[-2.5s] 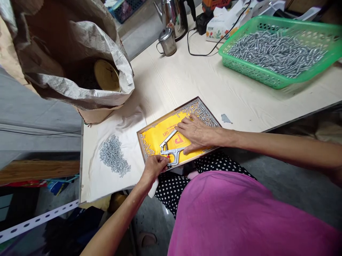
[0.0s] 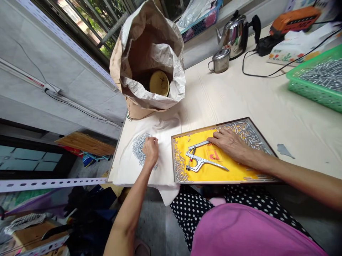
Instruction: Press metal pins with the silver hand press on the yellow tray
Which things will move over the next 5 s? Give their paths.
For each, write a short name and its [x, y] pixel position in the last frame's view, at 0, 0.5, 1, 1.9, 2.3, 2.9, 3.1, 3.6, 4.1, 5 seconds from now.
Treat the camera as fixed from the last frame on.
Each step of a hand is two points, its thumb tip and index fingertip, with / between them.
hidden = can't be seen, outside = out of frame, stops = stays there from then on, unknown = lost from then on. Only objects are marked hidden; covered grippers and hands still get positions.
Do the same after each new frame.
silver hand press pliers: [198, 158] [198, 158] [198, 158] [207, 157] [207, 157] [208, 160] [208, 160] [207, 161] [212, 160] [201, 162]
left hand: [157, 140]/[157, 140] [153, 140]/[153, 140] [153, 142]/[154, 143] [208, 164]/[202, 168] [208, 167]/[203, 172] [208, 171]/[202, 176] [210, 171]/[203, 177] [208, 168]/[204, 166] [213, 163]/[214, 153] [180, 153]/[181, 153]
right hand: [216, 143]/[211, 143] [215, 142]/[212, 143] [216, 142]/[212, 142] [217, 138]/[215, 140] [216, 139]/[214, 140] [219, 163]/[215, 142] [218, 161]/[215, 142] [219, 163]/[211, 147] [220, 159]/[218, 155] [216, 140]/[215, 144]

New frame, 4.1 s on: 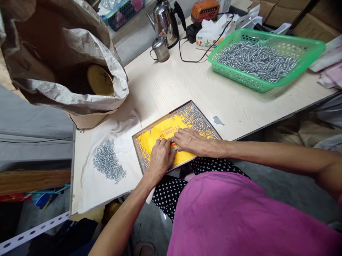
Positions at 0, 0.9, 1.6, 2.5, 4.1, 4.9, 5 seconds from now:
silver hand press pliers: [173, 148] [165, 154] [165, 154] [167, 147] [167, 151] stops
left hand: [174, 151]/[173, 141] [142, 153]/[145, 152] [115, 161]/[119, 161] [166, 158]/[166, 159] [166, 162]/[161, 167] [168, 163]/[162, 169] [168, 163]/[163, 168]
right hand: [178, 145]/[176, 142] [172, 130]/[173, 133] [173, 130]/[173, 132] [175, 123]/[176, 124] [174, 128]/[174, 130] stops

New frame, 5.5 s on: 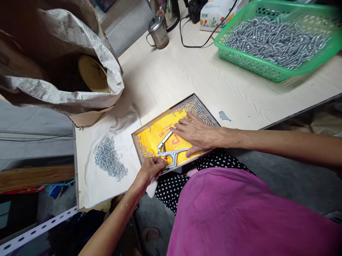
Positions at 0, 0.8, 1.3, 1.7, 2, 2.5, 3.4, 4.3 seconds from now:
silver hand press pliers: [168, 151] [173, 150] [171, 148] [169, 149] [164, 150] [158, 154] [166, 146] [164, 147]
left hand: [171, 162]/[164, 166] [178, 153]/[175, 136] [176, 150]/[172, 141] [173, 149]/[170, 147] [166, 145]/[159, 134] [162, 162]/[160, 170] [115, 157]/[118, 159] [166, 157]/[163, 161]
right hand: [182, 153]/[171, 130] [181, 152]/[177, 137] [181, 149]/[179, 139] [176, 144]/[176, 145] [173, 145]/[170, 140] [171, 149]/[171, 150] [177, 143]/[180, 144] [175, 142]/[175, 144]

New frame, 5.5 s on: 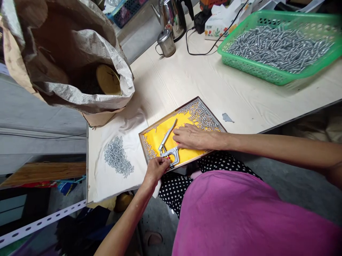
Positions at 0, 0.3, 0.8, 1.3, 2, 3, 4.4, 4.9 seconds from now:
left hand: [175, 159]/[170, 165] [174, 159]/[170, 165] [174, 159]/[170, 165] [174, 159]/[170, 165] [179, 154]/[174, 139] [165, 148]/[163, 147] [131, 154]/[133, 155] [167, 153]/[166, 158]
right hand: [177, 143]/[176, 142] [170, 129]/[168, 131] [181, 147]/[172, 131] [184, 148]/[177, 134] [182, 149]/[172, 137] [178, 149]/[176, 144] [177, 142]/[177, 143] [177, 141]/[176, 142]

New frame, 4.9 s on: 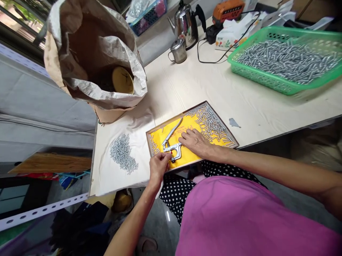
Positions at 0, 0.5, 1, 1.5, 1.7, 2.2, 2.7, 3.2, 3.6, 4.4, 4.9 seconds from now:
silver hand press pliers: [173, 146] [172, 147] [174, 147] [175, 148] [175, 147] [176, 148] [176, 149] [181, 146] [182, 146] [171, 152] [171, 152]
left hand: [173, 152]/[171, 157] [174, 154]/[171, 161] [177, 155]/[173, 161] [177, 157]/[175, 164] [177, 158]/[175, 166] [176, 158]/[175, 163] [174, 156]/[173, 161] [183, 149]/[181, 137] [183, 148]/[182, 143] [132, 149]/[135, 149] [129, 150]/[131, 152]
right hand: [183, 142]/[182, 143] [183, 142]/[182, 143] [181, 133]/[173, 133] [173, 127]/[174, 129] [174, 126]/[174, 128] [187, 146]/[178, 133] [186, 147]/[179, 137] [187, 146]/[184, 137] [187, 144]/[186, 142] [180, 132]/[180, 134] [179, 132]/[179, 135]

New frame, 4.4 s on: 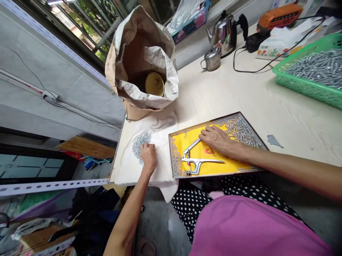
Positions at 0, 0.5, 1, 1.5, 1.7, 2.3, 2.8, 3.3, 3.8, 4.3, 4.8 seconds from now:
silver hand press pliers: [192, 158] [192, 158] [193, 157] [197, 153] [197, 153] [198, 153] [197, 155] [197, 156] [200, 156] [204, 155] [199, 149]
left hand: [154, 147]/[155, 147] [150, 148]/[151, 149] [172, 150]/[171, 150] [199, 160]/[197, 161] [192, 161]/[192, 162] [201, 161]/[194, 165] [203, 165]/[195, 170] [203, 166]/[196, 170] [206, 164]/[202, 149] [210, 157]/[207, 152] [208, 163]/[209, 163]
right hand: [204, 138]/[203, 141] [203, 138]/[203, 141] [209, 161]/[209, 160] [214, 151]/[213, 154] [216, 151]/[214, 154] [217, 154]/[214, 156] [217, 157]/[212, 157] [214, 160]/[206, 140] [214, 158]/[212, 145] [213, 152]/[211, 152] [212, 142]/[212, 142]

